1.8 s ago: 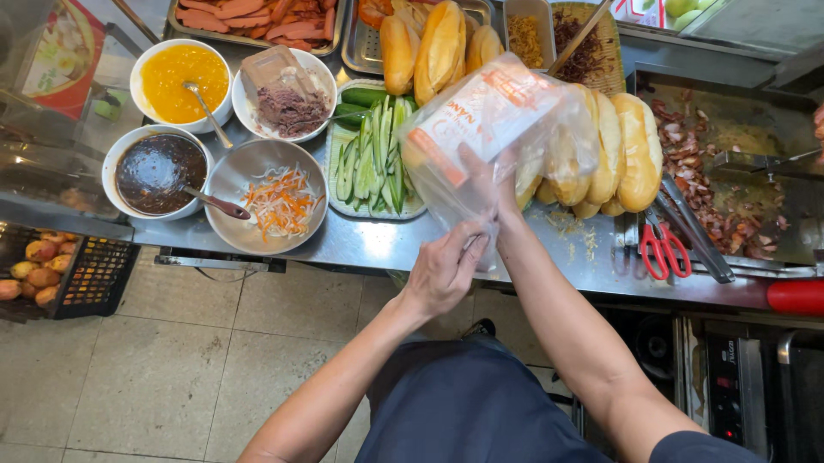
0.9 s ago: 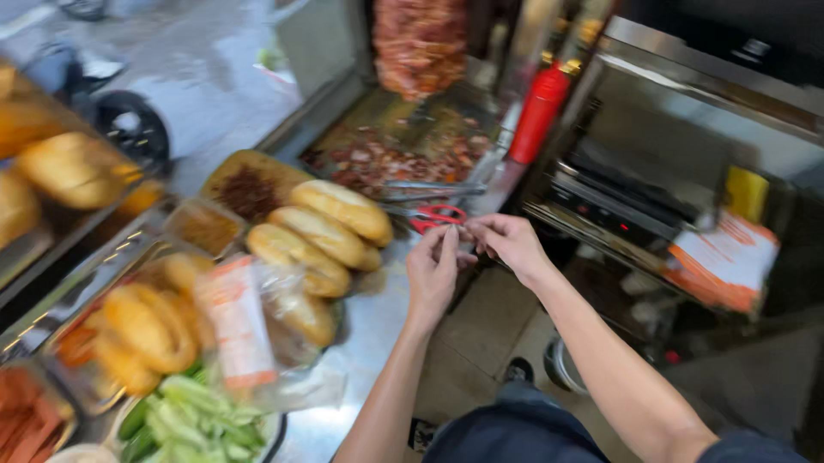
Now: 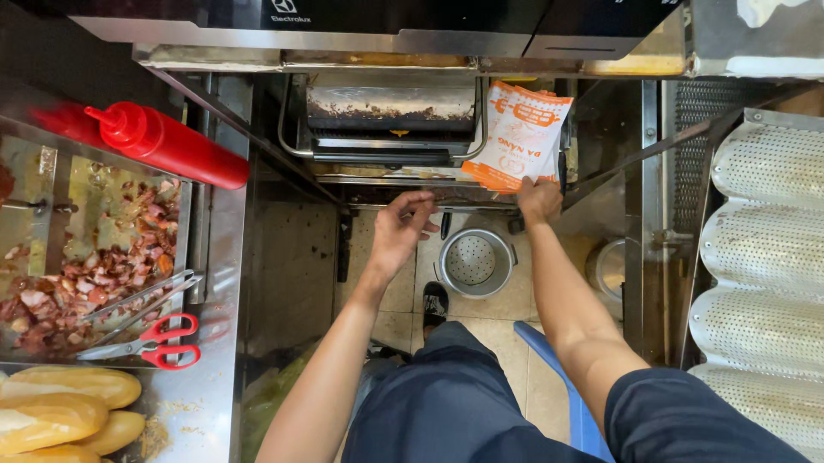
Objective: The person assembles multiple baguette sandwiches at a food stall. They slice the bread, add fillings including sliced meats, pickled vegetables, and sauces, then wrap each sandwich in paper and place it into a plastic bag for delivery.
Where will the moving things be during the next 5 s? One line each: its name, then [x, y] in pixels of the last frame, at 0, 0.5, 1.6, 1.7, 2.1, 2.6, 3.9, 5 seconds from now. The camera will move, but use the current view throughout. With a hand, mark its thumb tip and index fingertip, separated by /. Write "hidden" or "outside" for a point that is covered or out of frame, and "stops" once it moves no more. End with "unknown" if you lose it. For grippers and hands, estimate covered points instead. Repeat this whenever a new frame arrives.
orange and white paper sleeve: [521, 135] [355, 248] [165, 413] [177, 397] [303, 271] [308, 211] [298, 197] [268, 104]
metal tongs: [139, 304] [139, 304] [118, 305] [144, 282] [349, 205] [399, 215] [377, 188] [391, 176]
sandwich press lid: [386, 109] [386, 109] [386, 109] [386, 109] [386, 109] [361, 120] [357, 130] hidden
left hand: [428, 207]/[430, 195] [355, 237]/[351, 218] [168, 421]/[177, 409] [185, 404]/[192, 387] [301, 269]/[295, 262] [304, 205]/[304, 186] [302, 190]/[297, 179] [269, 101]/[262, 78]
right hand: [526, 179]/[533, 185] [370, 207]/[369, 189] [140, 322]/[133, 296] [170, 308]/[170, 280] [358, 253]/[361, 230] [409, 247]/[404, 241] [344, 158]/[328, 155] [398, 198]/[393, 200]

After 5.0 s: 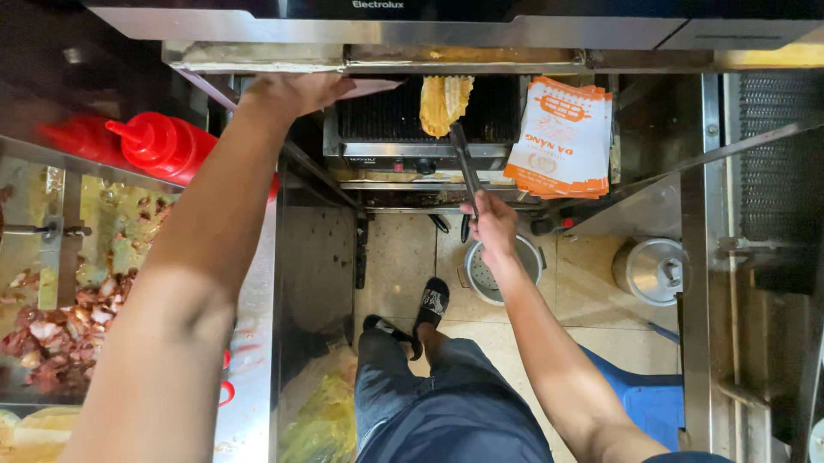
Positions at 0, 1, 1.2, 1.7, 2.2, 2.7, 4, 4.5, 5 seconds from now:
orange and white paper sleeve: [360, 87] [368, 159] [381, 186] [125, 292] outside outside outside outside outside
metal tongs: [466, 167] [517, 277] [513, 266] [364, 316] outside outside outside [112, 461] [112, 461]
sandwich press lid: hidden [422, 85] [432, 103] [381, 180] [381, 180] [381, 180] [381, 180] hidden hidden
flat toasted sandwich: [444, 103] [463, 225] [460, 220] [259, 331] outside outside outside outside outside
left hand: [355, 84]/[344, 57] [368, 164]/[343, 161] [381, 184]/[364, 176] [175, 363]/[193, 350] outside outside outside outside outside
right hand: [480, 192]/[471, 194] [543, 296]/[530, 281] [550, 294]/[535, 276] [409, 313]/[378, 300] outside/[197, 455] outside outside outside outside

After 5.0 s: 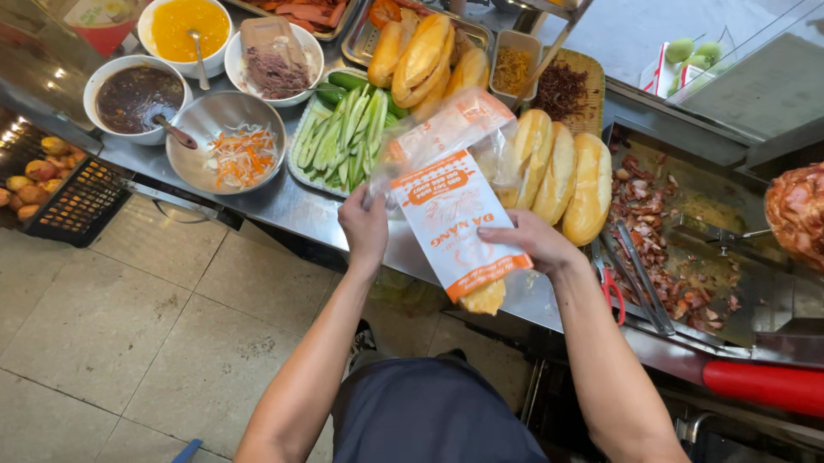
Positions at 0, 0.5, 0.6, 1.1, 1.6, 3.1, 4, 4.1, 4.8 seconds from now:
clear plastic bag with wrapped sandwich: [444, 135] [445, 115] [450, 122] [460, 68] [492, 39] [547, 91] [136, 124] [134, 122] outside
orange and white paper sleeve: [457, 221] [444, 155] [437, 129] [418, 80] hidden hidden hidden hidden hidden
flat toasted sandwich: [483, 297] [470, 208] [428, 160] hidden hidden hidden hidden hidden hidden
left hand: [383, 193]/[383, 187] [341, 109]/[341, 84] [350, 112]/[357, 102] [377, 41]/outside outside [289, 117]/[330, 113] outside outside outside
right hand: [484, 233]/[472, 226] [475, 165]/[467, 164] [459, 129]/[455, 126] [434, 73]/[445, 54] outside outside outside outside outside

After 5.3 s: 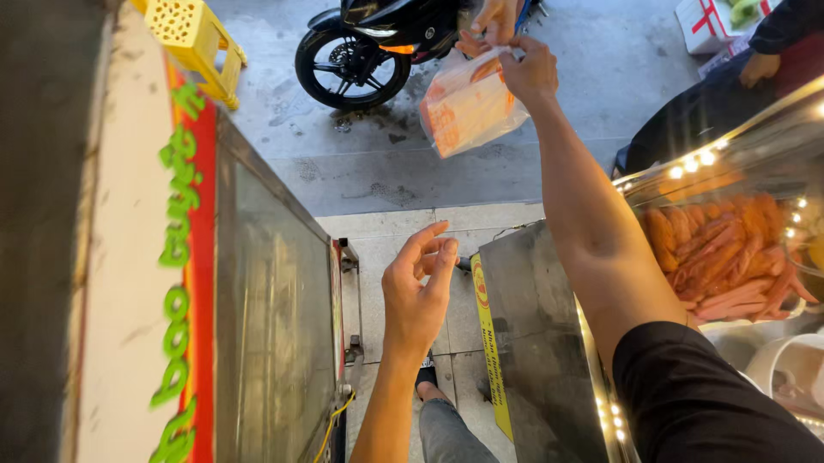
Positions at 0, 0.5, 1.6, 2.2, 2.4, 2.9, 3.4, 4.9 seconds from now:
clear plastic bag with wrapped sandwich: [470, 103] [498, 18] hidden hidden hidden hidden hidden hidden
split baguette: [817, 193] [817, 193] [817, 193] [773, 170] [759, 164] outside outside [816, 320]
left hand: [452, 247]/[445, 226] [418, 251]/[436, 249] outside [757, 181]/[719, 160] [731, 178]/[706, 164] outside outside [778, 322]/[729, 301]
right hand: [502, 53]/[508, 43] [499, 40]/[519, 13] outside outside outside outside outside outside

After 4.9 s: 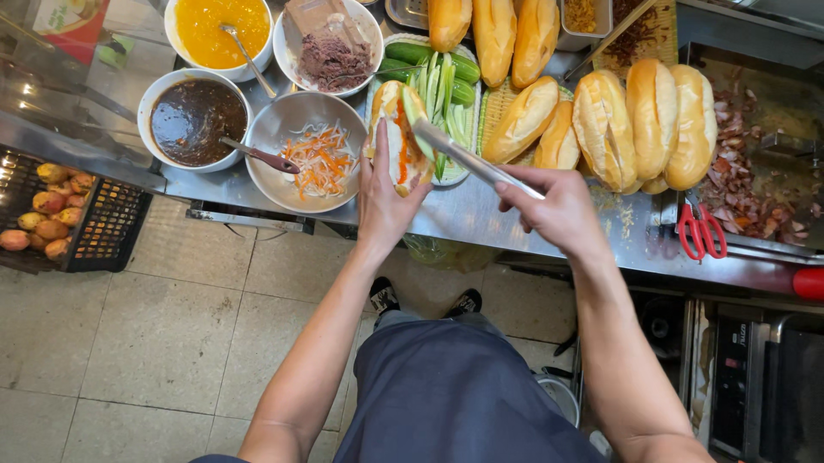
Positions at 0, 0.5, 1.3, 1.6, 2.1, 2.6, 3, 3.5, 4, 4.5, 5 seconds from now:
metal tongs: [476, 161] [495, 136] [528, 29] outside outside outside outside outside outside [473, 9] outside
split baguette: [399, 135] [384, 129] [446, 27] [421, 9] outside outside outside outside outside outside outside
cucumber strip: [416, 118] [396, 125] [428, 43] [404, 29] [378, 1] outside [398, 15] [397, 13] [396, 12] [388, 16] [333, 4]
left hand: [430, 185]/[377, 119] [417, 185]/[360, 113] [450, 113]/[383, 30] [431, 100]/[359, 20] [408, 65]/outside [408, 55]/outside [416, 58]/outside [416, 49]/outside [415, 49]/outside [412, 56]/outside [361, 47]/outside
right hand: [496, 185]/[494, 169] [505, 158]/[513, 140] [543, 54]/[556, 32] [491, 6]/outside outside [511, 10]/outside [495, 20]/[502, 2] outside outside [504, 29]/[501, 14] outside

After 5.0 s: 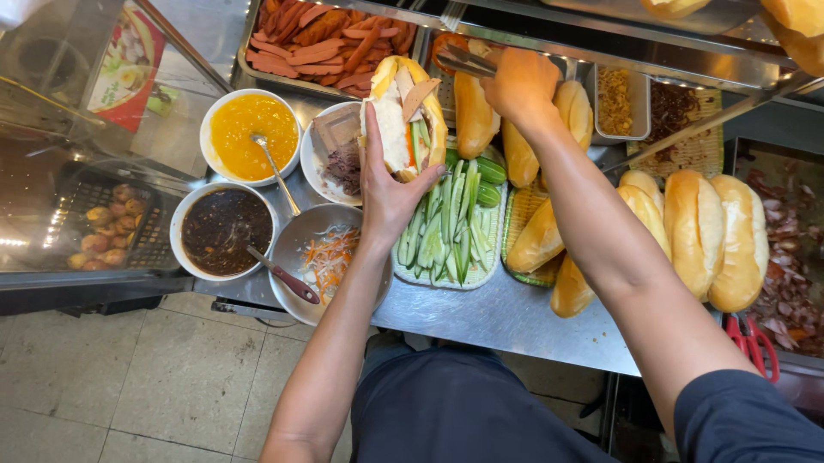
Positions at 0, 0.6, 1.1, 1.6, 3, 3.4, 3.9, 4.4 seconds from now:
metal tongs: [466, 62] [475, 48] [510, 157] [541, 128] [599, 225] outside outside outside
split baguette: [406, 116] [398, 113] [419, 116] [442, 122] [545, 156] [761, 236] outside outside
pale pork roll strip: [404, 85] [397, 83] [420, 87] [444, 101] hidden hidden hidden hidden
tan pork slice: [420, 98] [411, 94] [435, 100] [465, 96] hidden hidden hidden hidden
red-edged meat slice: [447, 51] [452, 44] [434, 145] [451, 153] [550, 203] [761, 281] outside outside
pink sausage strip: [547, 60] [547, 60] [547, 60] [547, 60] [552, 167] [761, 244] outside outside
left hand: [440, 170]/[363, 102] [433, 164]/[358, 99] [454, 171]/[384, 102] [469, 186]/[410, 110] [565, 221]/[509, 142] [760, 310]/[724, 205] outside outside
right hand: [489, 80]/[496, 66] [487, 71]/[493, 54] [545, 181]/[543, 158] [562, 168]/[570, 140] [622, 262]/[633, 236] outside outside outside

